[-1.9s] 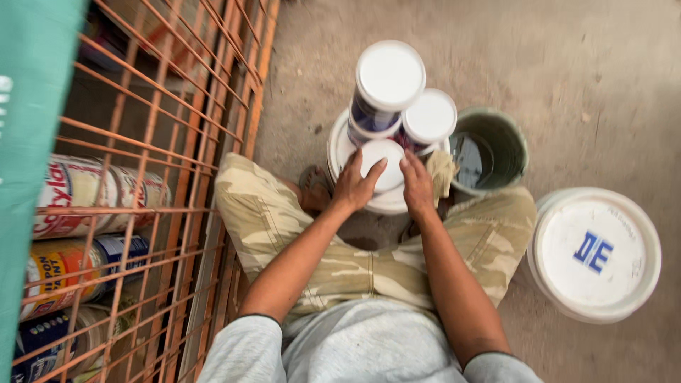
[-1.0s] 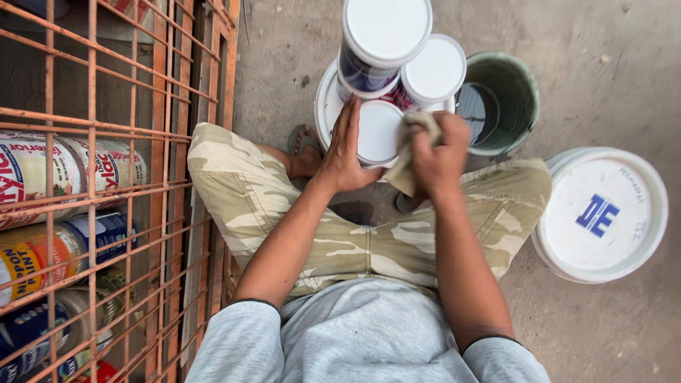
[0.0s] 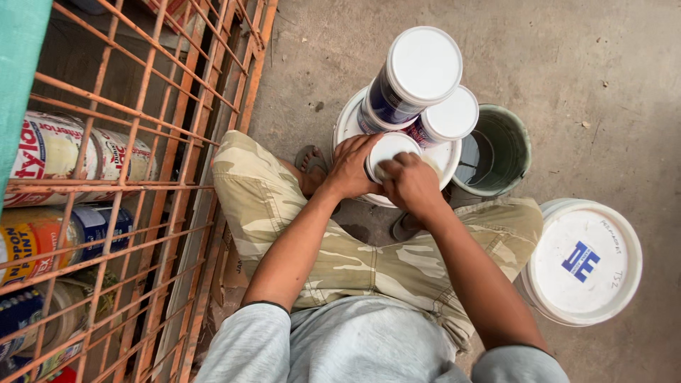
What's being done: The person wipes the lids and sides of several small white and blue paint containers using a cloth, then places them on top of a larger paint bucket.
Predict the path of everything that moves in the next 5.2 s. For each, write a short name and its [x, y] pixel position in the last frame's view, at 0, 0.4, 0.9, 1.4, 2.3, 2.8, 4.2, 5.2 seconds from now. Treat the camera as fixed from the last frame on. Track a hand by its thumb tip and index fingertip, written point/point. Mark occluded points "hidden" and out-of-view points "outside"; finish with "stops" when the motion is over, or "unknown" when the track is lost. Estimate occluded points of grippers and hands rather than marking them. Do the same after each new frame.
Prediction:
beige wiping cloth: [396, 168] [397, 141] [452, 172] [423, 145] [424, 148] [421, 149] [459, 166] [397, 138]
right hand: [387, 182]/[381, 167] [393, 152]/[390, 137] [405, 150]/[410, 138] [401, 152]/[394, 139] [404, 152]/[402, 141] [398, 150]/[399, 144] [416, 149]/[415, 139] [397, 149]/[399, 139]

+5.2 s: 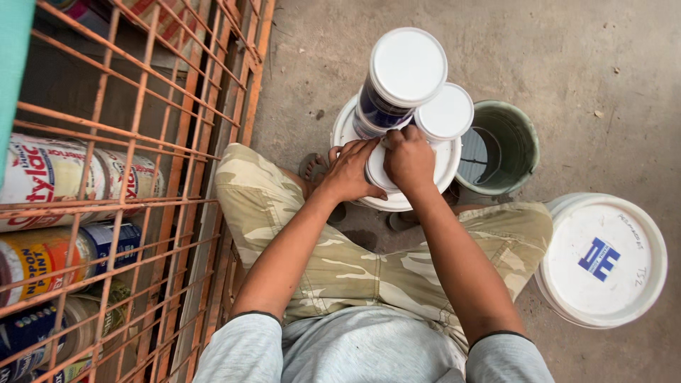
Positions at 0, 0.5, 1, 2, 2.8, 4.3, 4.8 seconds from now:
small blue paint container with white lid: [385, 166] [391, 166] [395, 169] [416, 179] [416, 179] [404, 166] [406, 168]
beige wiping cloth: [392, 139] [465, 174] [447, 180] [464, 175] [443, 166] [427, 171] [425, 164]
left hand: [387, 196]/[378, 139] [386, 199]/[380, 139] [387, 198]/[380, 141] [446, 190]/[442, 151] [447, 204]/[429, 158] [403, 199]/[400, 138] [404, 200]/[395, 141]
right hand: [391, 150]/[393, 141] [417, 153]/[417, 141] [426, 170]/[422, 156] [513, 154]/[499, 164] [440, 171]/[446, 151] [419, 161]/[423, 157] [420, 160]/[422, 158]

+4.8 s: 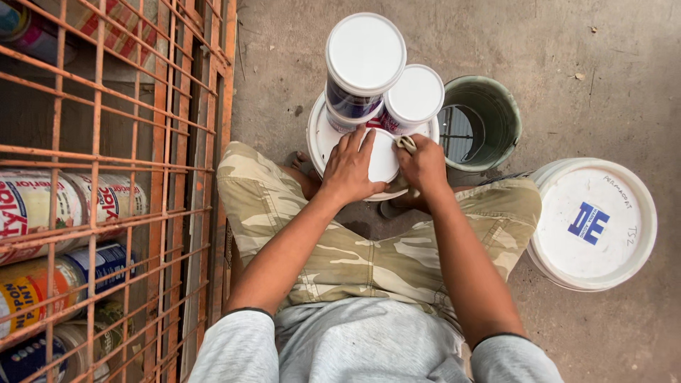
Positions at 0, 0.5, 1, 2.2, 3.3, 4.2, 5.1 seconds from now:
beige wiping cloth: [406, 151] [411, 149] [408, 149] [408, 172] [405, 152] [408, 151] [410, 146]

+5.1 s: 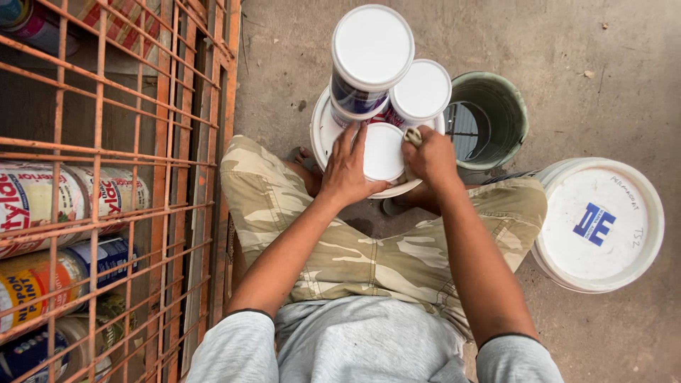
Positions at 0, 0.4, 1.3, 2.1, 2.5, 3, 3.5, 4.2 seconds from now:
small blue paint container with white lid: [381, 153] [379, 153] [379, 156] [371, 154] [363, 158] [370, 155] [366, 160] [362, 152]
beige wiping cloth: [412, 144] [409, 153] [410, 148] [393, 148] [406, 148] [444, 171] [384, 127] [401, 146]
left hand: [389, 186]/[365, 123] [385, 186]/[363, 123] [383, 191]/[366, 123] [375, 188]/[355, 126] [367, 185]/[358, 128] [369, 186]/[354, 129] [370, 182]/[355, 131] [361, 180]/[352, 131]
right hand: [406, 144]/[413, 142] [407, 150]/[414, 150] [402, 145]/[407, 143] [387, 161]/[394, 140] [360, 148]/[362, 140] [394, 139]/[397, 130] [361, 150]/[357, 149] [355, 155]/[355, 154]

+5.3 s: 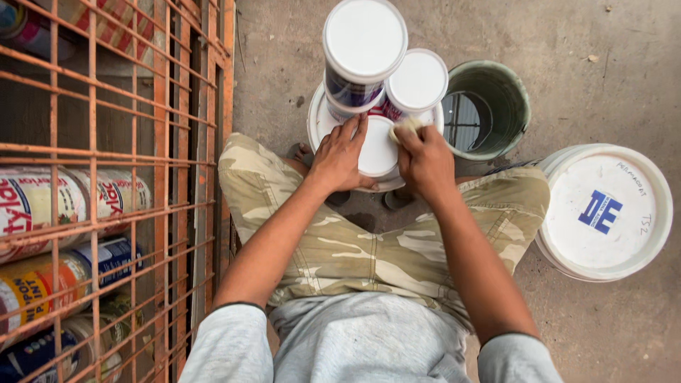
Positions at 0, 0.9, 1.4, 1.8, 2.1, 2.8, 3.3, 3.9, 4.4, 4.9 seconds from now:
small blue paint container with white lid: [376, 148] [375, 147] [374, 148] [374, 148] [374, 146] [384, 153] [376, 156] [379, 163] [380, 157] [381, 162]
beige wiping cloth: [405, 130] [400, 180] [395, 164] [395, 167] [389, 210] [401, 151] [399, 136] [390, 146] [416, 145] [414, 138]
left hand: [376, 188]/[366, 115] [374, 183]/[363, 116] [373, 184]/[366, 116] [379, 191]/[361, 119] [371, 180]/[362, 115] [376, 178]/[383, 118] [380, 190]/[356, 127] [371, 196]/[367, 140] [379, 195]/[360, 132] [369, 197]/[374, 154]
right hand: [401, 142]/[395, 129] [412, 135]/[413, 126] [392, 136]/[404, 129] [391, 133]/[403, 134] [380, 180]/[395, 177] [391, 139]/[398, 138] [392, 139]/[400, 134] [383, 150]/[394, 145] [415, 133]/[424, 134] [408, 139]/[418, 142]

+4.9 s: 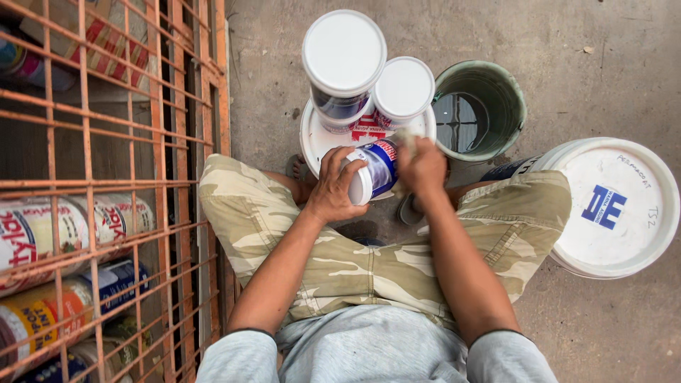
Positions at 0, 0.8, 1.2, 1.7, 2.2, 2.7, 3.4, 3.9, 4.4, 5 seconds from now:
beige wiping cloth: [405, 144] [383, 150] [369, 154] [402, 139] [381, 147] [406, 150] [373, 152] [399, 140] [410, 143] [398, 144]
left hand: [365, 206]/[365, 163] [374, 198]/[367, 146] [364, 194]/[358, 145] [369, 198]/[352, 139] [365, 204]/[375, 155] [374, 200]/[351, 135] [369, 208]/[360, 147] [373, 208]/[357, 141] [380, 206]/[367, 141] [371, 207]/[369, 152]
right hand: [399, 145]/[410, 147] [372, 152]/[383, 152] [360, 156]/[367, 153] [400, 128]/[411, 138] [378, 150]/[384, 147] [403, 142]/[420, 126] [370, 157]/[375, 150] [397, 148]/[410, 136] [414, 139]/[421, 141] [400, 148]/[409, 146]

